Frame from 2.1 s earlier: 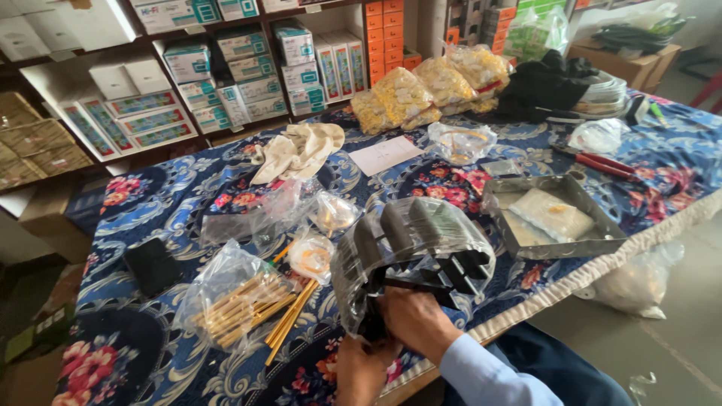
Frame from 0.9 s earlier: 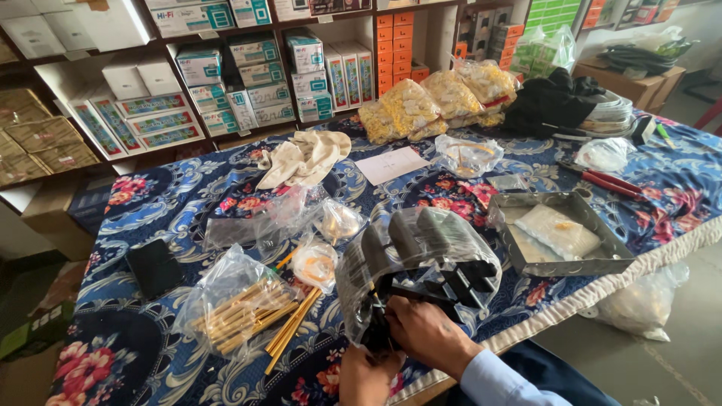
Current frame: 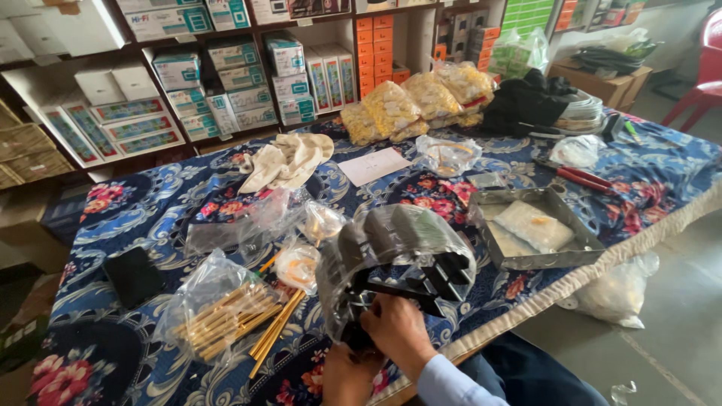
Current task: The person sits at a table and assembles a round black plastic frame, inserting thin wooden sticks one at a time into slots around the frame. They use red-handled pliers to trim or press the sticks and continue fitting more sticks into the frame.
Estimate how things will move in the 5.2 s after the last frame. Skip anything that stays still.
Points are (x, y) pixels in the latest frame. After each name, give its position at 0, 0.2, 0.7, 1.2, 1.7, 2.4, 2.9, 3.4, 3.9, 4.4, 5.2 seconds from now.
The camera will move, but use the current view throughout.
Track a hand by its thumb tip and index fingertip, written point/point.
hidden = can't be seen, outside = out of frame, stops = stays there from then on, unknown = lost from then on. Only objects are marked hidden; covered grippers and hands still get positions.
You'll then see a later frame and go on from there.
left hand: (383, 352)/(375, 337) (382, 348)/(377, 332) (390, 346)/(377, 326) (389, 352)/(379, 335) (392, 347)/(379, 326) (394, 350)/(381, 362) (394, 351)/(378, 369) (398, 349)/(385, 332) (393, 348)/(386, 345) (396, 349)/(384, 333) (395, 347)/(386, 328)

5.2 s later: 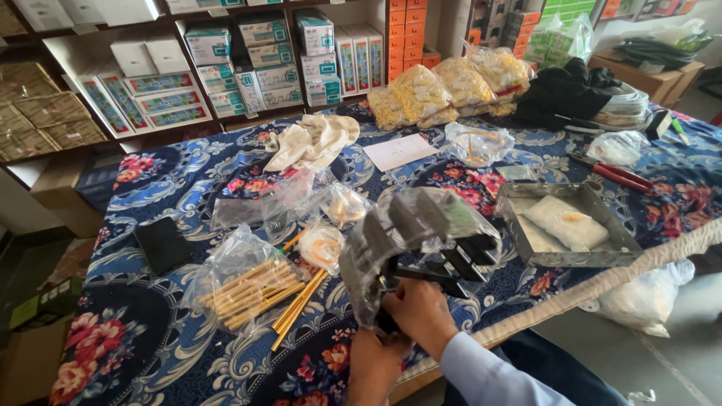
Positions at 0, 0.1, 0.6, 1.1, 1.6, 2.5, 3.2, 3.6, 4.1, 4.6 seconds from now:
left hand: (412, 334)/(404, 315) (412, 333)/(404, 319) (414, 336)/(406, 324) (417, 336)/(406, 330) (418, 333)/(405, 312) (414, 334)/(406, 306) (414, 337)/(407, 335) (415, 337)/(406, 334) (415, 336)/(406, 332) (413, 336)/(406, 327)
right hand: (389, 298)/(401, 300) (388, 296)/(401, 299) (401, 303)/(398, 294) (396, 301)/(400, 293) (394, 297)/(403, 295) (404, 301)/(402, 293) (398, 305)/(400, 294) (399, 307)/(401, 295) (397, 306)/(403, 301) (394, 301)/(403, 298)

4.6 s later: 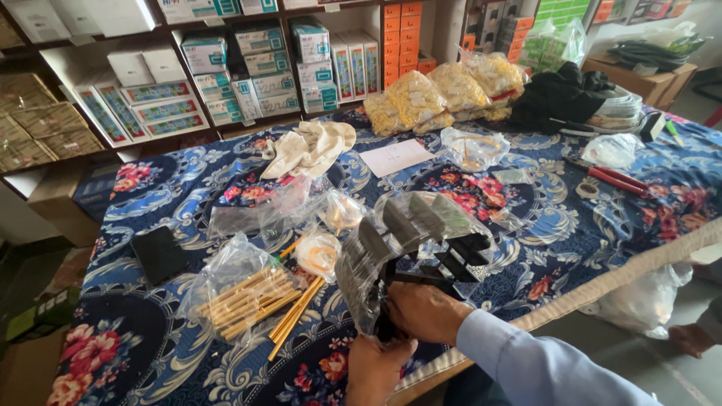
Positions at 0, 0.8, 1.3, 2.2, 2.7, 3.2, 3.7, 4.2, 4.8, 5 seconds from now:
round black plastic frame: (414, 257) (416, 261) (417, 256) (392, 256) stops
thin golden stick: hidden hidden hidden (298, 309) (292, 310) (386, 363) (407, 351) (399, 352) (393, 337) (392, 330)
left hand: (412, 342)/(404, 333) (400, 326)/(393, 322) (392, 317)/(384, 312) (294, 336)/(282, 322) (283, 339)/(275, 333) (378, 386)/(384, 388) (408, 387)/(417, 383) (382, 372)/(378, 366) (353, 313)/(327, 273) (360, 298)/(334, 245)
right hand: (393, 307)/(401, 304) (472, 295)/(480, 281) (473, 260)/(484, 242) (456, 273)/(477, 245) (489, 306)/(494, 288) (413, 391)/(409, 388) (419, 375)/(411, 371) (414, 360)/(405, 364) (401, 344)/(393, 347) (400, 346)/(393, 344)

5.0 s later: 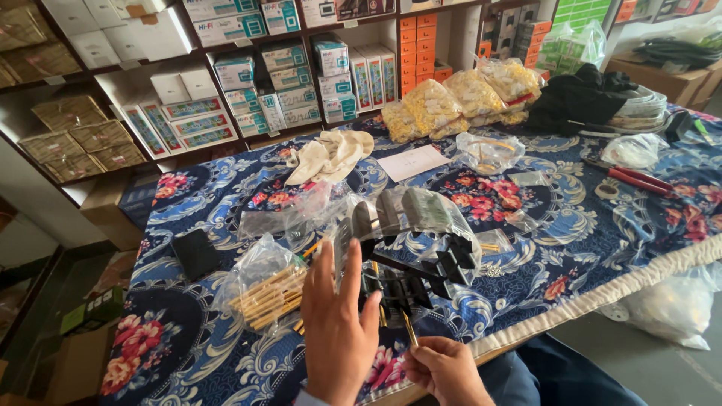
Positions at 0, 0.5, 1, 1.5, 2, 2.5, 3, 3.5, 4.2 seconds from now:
thin golden stick: (410, 329) (406, 324) (402, 313) (400, 305) (401, 304) (401, 310) stops
left hand: (376, 293)/(351, 242) (358, 262)/(354, 217) (354, 249)/(347, 205) (348, 240)/(342, 201) (352, 250)/(343, 207) (354, 267)/(326, 230) (402, 341)/(394, 325) (402, 336)/(393, 323) (408, 326)/(399, 332)
right hand: (417, 345)/(411, 344) (412, 338)/(408, 343) (406, 320)/(407, 326) (406, 311)/(420, 310) (410, 314)/(434, 307) (407, 318)/(424, 305) (404, 320)/(427, 303) (408, 316)/(422, 303) (435, 296)/(423, 305)

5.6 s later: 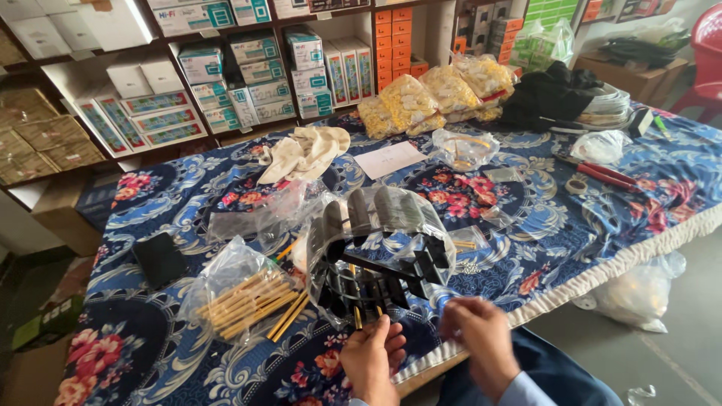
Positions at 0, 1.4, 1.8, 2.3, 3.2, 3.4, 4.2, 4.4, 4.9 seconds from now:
round black plastic frame: (380, 256) (394, 248) (400, 244) (399, 244) (403, 239) (406, 240) (414, 239) stops
left hand: (384, 318)/(384, 325) (393, 314)/(398, 317) (396, 312)/(401, 314) stops
right hand: (455, 301)/(450, 299) (387, 294)/(388, 288) (388, 288)/(390, 284) (387, 287)/(388, 283) (390, 282)/(391, 273) (394, 285)/(394, 272) (395, 279)/(397, 266) (392, 277)/(394, 267) (387, 275)/(394, 277)

